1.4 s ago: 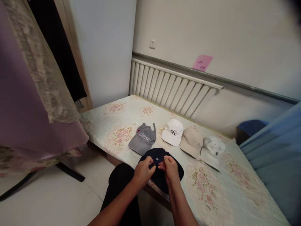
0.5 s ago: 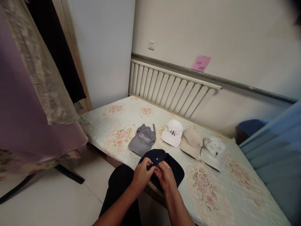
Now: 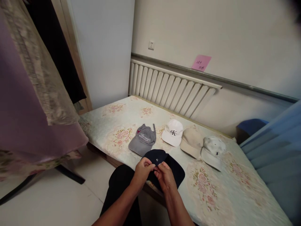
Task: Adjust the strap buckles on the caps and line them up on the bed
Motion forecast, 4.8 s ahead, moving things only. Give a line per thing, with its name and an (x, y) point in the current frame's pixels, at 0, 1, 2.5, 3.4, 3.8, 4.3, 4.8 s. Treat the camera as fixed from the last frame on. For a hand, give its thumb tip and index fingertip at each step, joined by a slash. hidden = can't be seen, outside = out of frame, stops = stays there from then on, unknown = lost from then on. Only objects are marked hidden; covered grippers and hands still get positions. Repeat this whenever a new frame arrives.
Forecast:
dark navy baseball cap: (161, 165) (162, 165) (198, 182) (199, 183) (198, 183) stops
left hand: (154, 165)/(152, 165) (154, 166)/(153, 164) (189, 182)/(187, 177) (186, 180)/(190, 178) (188, 180)/(186, 178) (185, 177)/(185, 180) (183, 178)/(183, 180)
right hand: (158, 163)/(158, 162) (161, 158)/(160, 160) (203, 174)/(204, 177) (196, 173)/(197, 178) (195, 174)/(196, 179) (194, 177)/(193, 176) (191, 179)/(190, 175)

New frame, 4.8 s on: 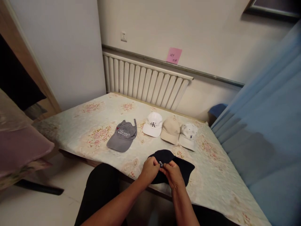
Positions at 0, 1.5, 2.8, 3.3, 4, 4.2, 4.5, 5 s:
left hand: (158, 164)/(157, 166) (155, 167)/(159, 166) (155, 168)/(156, 167) (154, 169)/(156, 167) stops
right hand: (163, 163)/(163, 160) (160, 165)/(162, 162) (160, 166)/(161, 165) (159, 167)/(161, 165) (158, 168)/(162, 167) (158, 168)/(162, 167) (158, 168)/(159, 165) (157, 169)/(159, 165)

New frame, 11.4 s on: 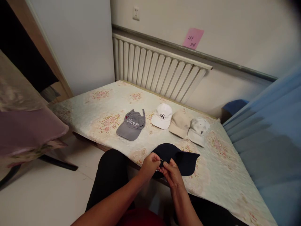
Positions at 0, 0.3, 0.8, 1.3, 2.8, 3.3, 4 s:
dark navy baseball cap: (171, 159) (171, 159) (171, 159) (171, 159) (169, 157) (169, 157) (164, 157)
left hand: (160, 162)/(160, 160) (160, 163)/(159, 161) (160, 162)/(158, 164) (160, 161)/(157, 164) (159, 163)/(159, 163) (158, 166)/(161, 165) (151, 154)/(154, 162)
right hand: (163, 162)/(165, 160) (163, 163)/(165, 160) (164, 163)/(166, 160) (164, 162)/(167, 162) (161, 158)/(163, 159) (162, 157)/(163, 161) (179, 142)/(176, 140)

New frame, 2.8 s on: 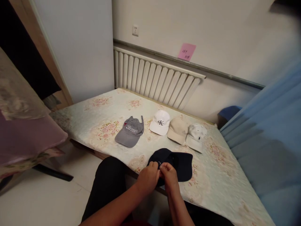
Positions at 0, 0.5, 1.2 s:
left hand: (158, 170)/(158, 170) (157, 174)/(160, 172) (150, 161)/(152, 169)
right hand: (160, 164)/(161, 166) (160, 164)/(162, 168) (175, 148)/(173, 146)

